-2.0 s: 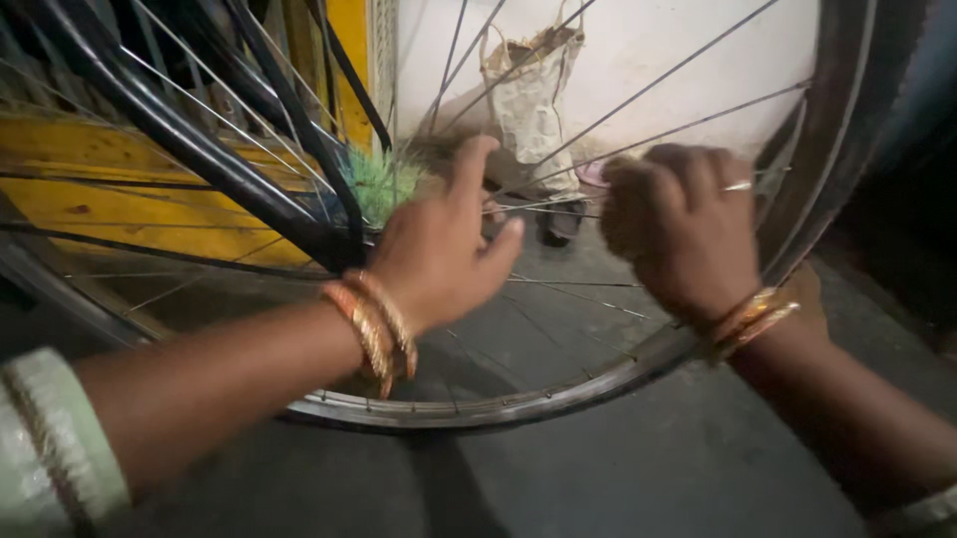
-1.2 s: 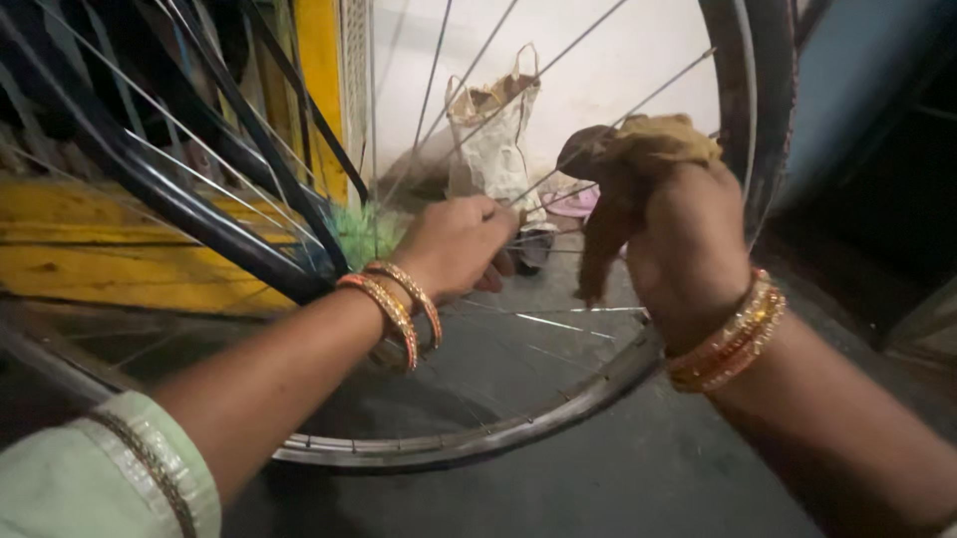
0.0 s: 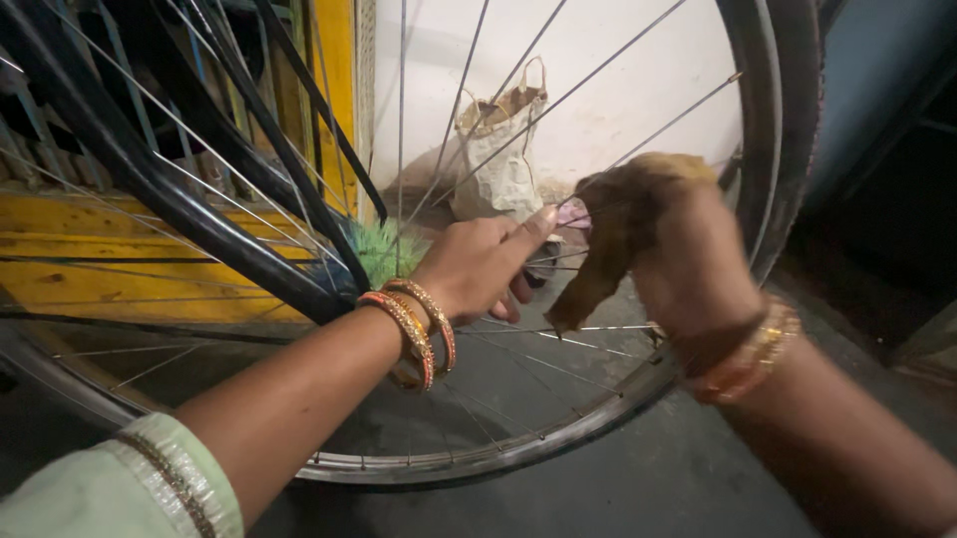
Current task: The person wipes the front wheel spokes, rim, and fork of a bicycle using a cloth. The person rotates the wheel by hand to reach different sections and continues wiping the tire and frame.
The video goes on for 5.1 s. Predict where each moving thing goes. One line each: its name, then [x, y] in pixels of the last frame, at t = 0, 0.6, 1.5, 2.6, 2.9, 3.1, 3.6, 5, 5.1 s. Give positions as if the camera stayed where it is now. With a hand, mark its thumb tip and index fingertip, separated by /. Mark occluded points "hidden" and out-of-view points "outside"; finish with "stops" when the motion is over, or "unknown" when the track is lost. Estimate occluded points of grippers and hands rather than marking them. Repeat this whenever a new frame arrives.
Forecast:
brown cleaning cloth: [628, 209] [656, 191] [711, 67] [505, 129] [482, 163] [580, 68] [452, 117] outside [460, 24]
left hand: [547, 211]/[528, 259] [541, 196]/[528, 260] [520, 212]/[516, 200] [452, 204]/[478, 101] [424, 182]/[439, 78] [445, 184]/[401, 74] [370, 100]/[460, 103] [324, 84]/[424, 81] [322, 94]/[389, 70]
right hand: [637, 166]/[618, 181] [675, 164]/[662, 155] [672, 77]/outside [478, 181]/[494, 105] [488, 197]/[489, 119] [591, 72]/[603, 20] [422, 130]/[533, 38] [342, 78]/outside [347, 88]/outside

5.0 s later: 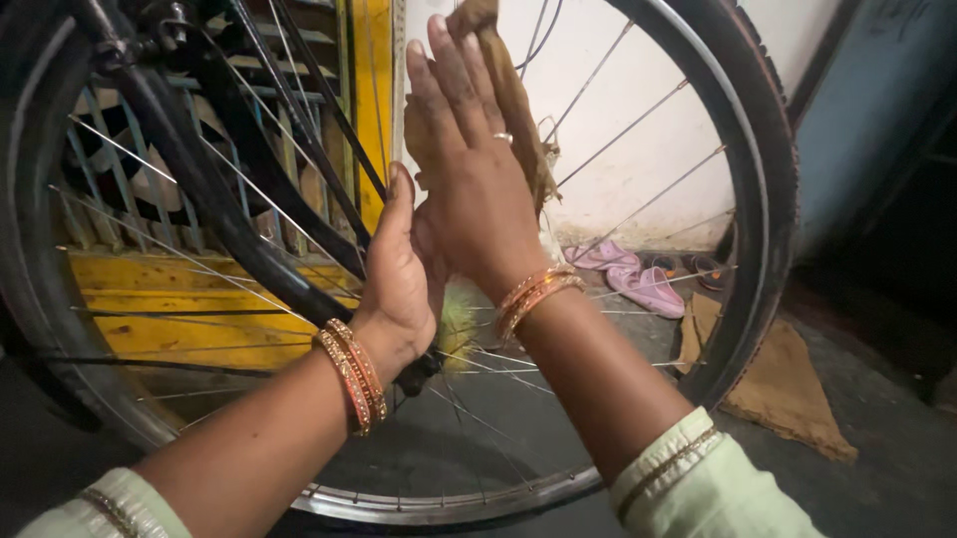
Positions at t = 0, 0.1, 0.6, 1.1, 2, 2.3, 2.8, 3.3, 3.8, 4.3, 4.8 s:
brown cleaning cloth: [501, 90] [499, 120] [465, 168] [474, 166] [479, 162] [569, 88] [491, 224] [502, 179] [487, 228] [536, 196] [564, 187]
left hand: [394, 168]/[466, 157] [392, 176]/[438, 151] [406, 186]/[451, 160] [396, 185]/[454, 160] [413, 199]/[440, 179] [435, 205]/[452, 193] [447, 208]/[472, 200] [442, 201]/[450, 180] [439, 197]/[456, 177] [439, 194]/[476, 193] [438, 197]/[472, 193]
right hand: [405, 161]/[408, 51] [409, 169]/[411, 71] [425, 243]/[420, 172] [428, 220]/[407, 148] [451, 268]/[446, 195] [542, 132]/[546, 52] [500, 237]/[503, 209] [503, 195]/[505, 171] [475, 261]/[506, 208] [531, 218]/[553, 142] [562, 199]/[598, 164]

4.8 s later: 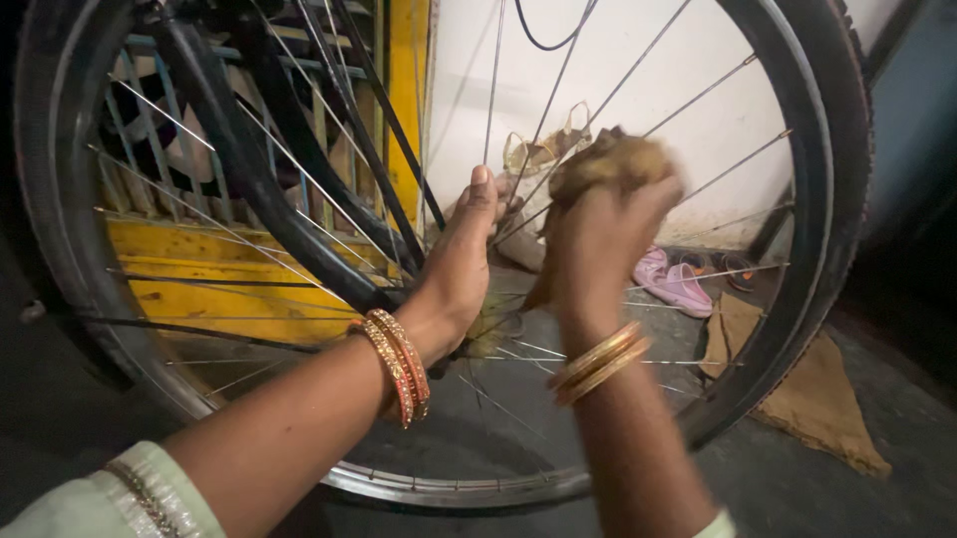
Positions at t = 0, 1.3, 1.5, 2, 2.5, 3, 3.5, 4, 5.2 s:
brown cleaning cloth: [606, 172] [564, 196] [580, 180] [648, 138] [677, 115] [680, 88] [587, 119] [614, 99] [538, 175]
left hand: [475, 176]/[507, 175] [489, 181]/[499, 177] [494, 188]/[503, 190] [588, 189]/[539, 111] [613, 141]/[590, 123] [559, 169]/[565, 177] [552, 197]/[548, 182] [525, 215]/[546, 148] [478, 139]/[520, 160]
right hand: [603, 185]/[644, 149] [578, 185]/[568, 178] [611, 155]/[603, 146] [675, 113]/[674, 105] [685, 84]/[694, 80] [706, 52]/[689, 53] [581, 137]/[586, 115] [621, 84]/[621, 73] [535, 200]/[574, 158]

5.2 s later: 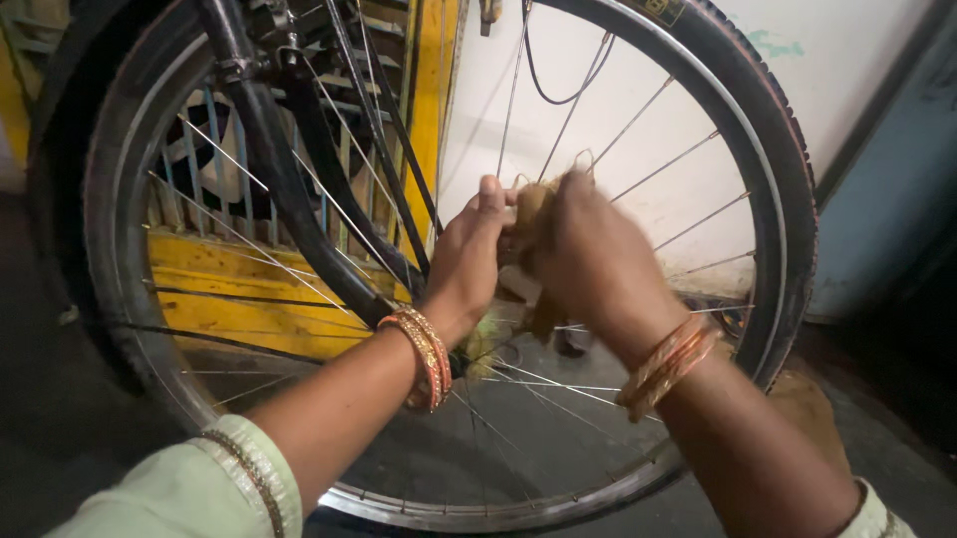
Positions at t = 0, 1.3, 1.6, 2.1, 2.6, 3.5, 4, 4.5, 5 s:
brown cleaning cloth: [538, 217] [516, 103] [498, 161] [496, 169] [414, 205] [398, 225] [483, 159] [507, 215] [153, 149]
left hand: [488, 184]/[523, 203] [455, 192]/[525, 204] [463, 197]/[513, 206] [458, 208]/[450, 227] [381, 222]/[357, 170] [382, 335]/[407, 273] [437, 483]/[454, 353] outside/[421, 388] [408, 514]/[421, 335]
right hand: [534, 238]/[569, 205] [510, 119]/[510, 112] [489, 186]/[497, 159] [475, 190]/[512, 139] [401, 226]/[433, 149] [398, 271]/[421, 182] [501, 218]/[499, 134] [482, 214]/[484, 153] [132, 126]/outside

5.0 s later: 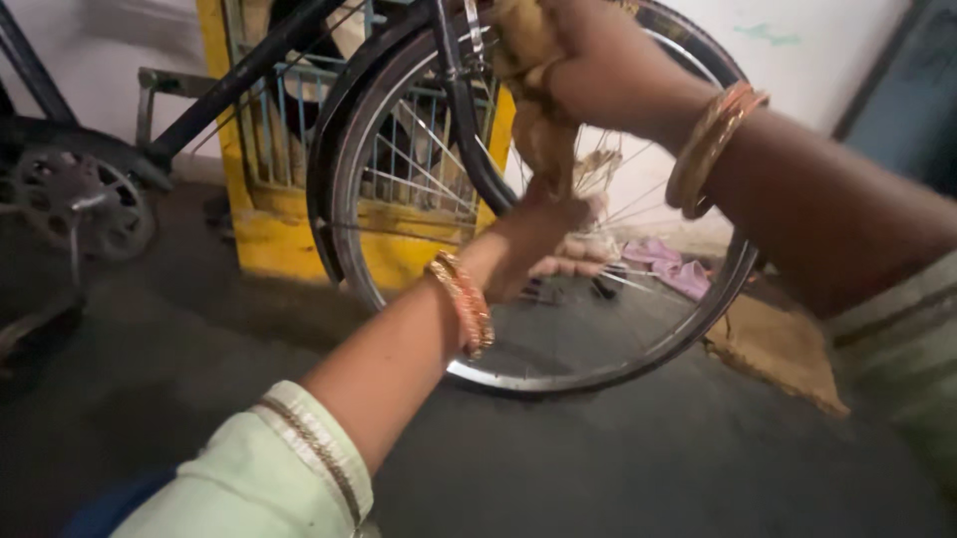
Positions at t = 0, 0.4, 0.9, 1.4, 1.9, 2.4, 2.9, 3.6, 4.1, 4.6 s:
brown cleaning cloth: [535, 82] [471, 71] [521, 73] [531, 88] [521, 59] [542, 127] [518, 49] [541, 132] [533, 104] [534, 117]
left hand: [593, 208]/[571, 177] [504, 129]/[516, 126] [527, 145]/[516, 93] [507, 163]/[519, 110] [487, 155]/[479, 132] [488, 157]/[487, 137] [489, 161]/[486, 146] [490, 164]/[490, 134] [487, 160]/[486, 131] [493, 172]/[490, 150]
right hand: [537, 75]/[518, 26] [477, 107]/[448, 64] [518, 94]/[517, 49] [529, 105]/[526, 79] [516, 83]/[545, 47] [526, 138]/[534, 129] [515, 42]/[514, 47] [529, 137]/[560, 115] [528, 115]/[549, 90] [525, 136]/[548, 99]

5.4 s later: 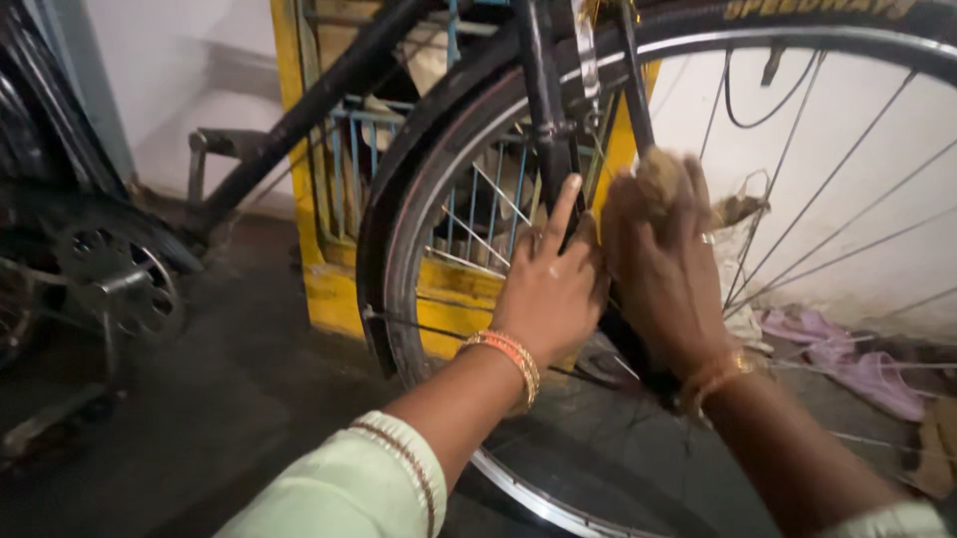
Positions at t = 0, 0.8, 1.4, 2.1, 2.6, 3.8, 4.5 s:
brown cleaning cloth: [658, 182] [582, 98] outside outside outside outside outside
left hand: [605, 280]/[591, 254] [558, 101]/[512, 15] [539, 80]/[485, 29] [539, 85]/[483, 35] [544, 25]/[506, 47] [473, 33]/[496, 40] outside/[495, 11]
right hand: [619, 246]/[623, 175] [580, 148]/[568, 112] outside outside outside [500, 28]/outside [513, 39]/outside

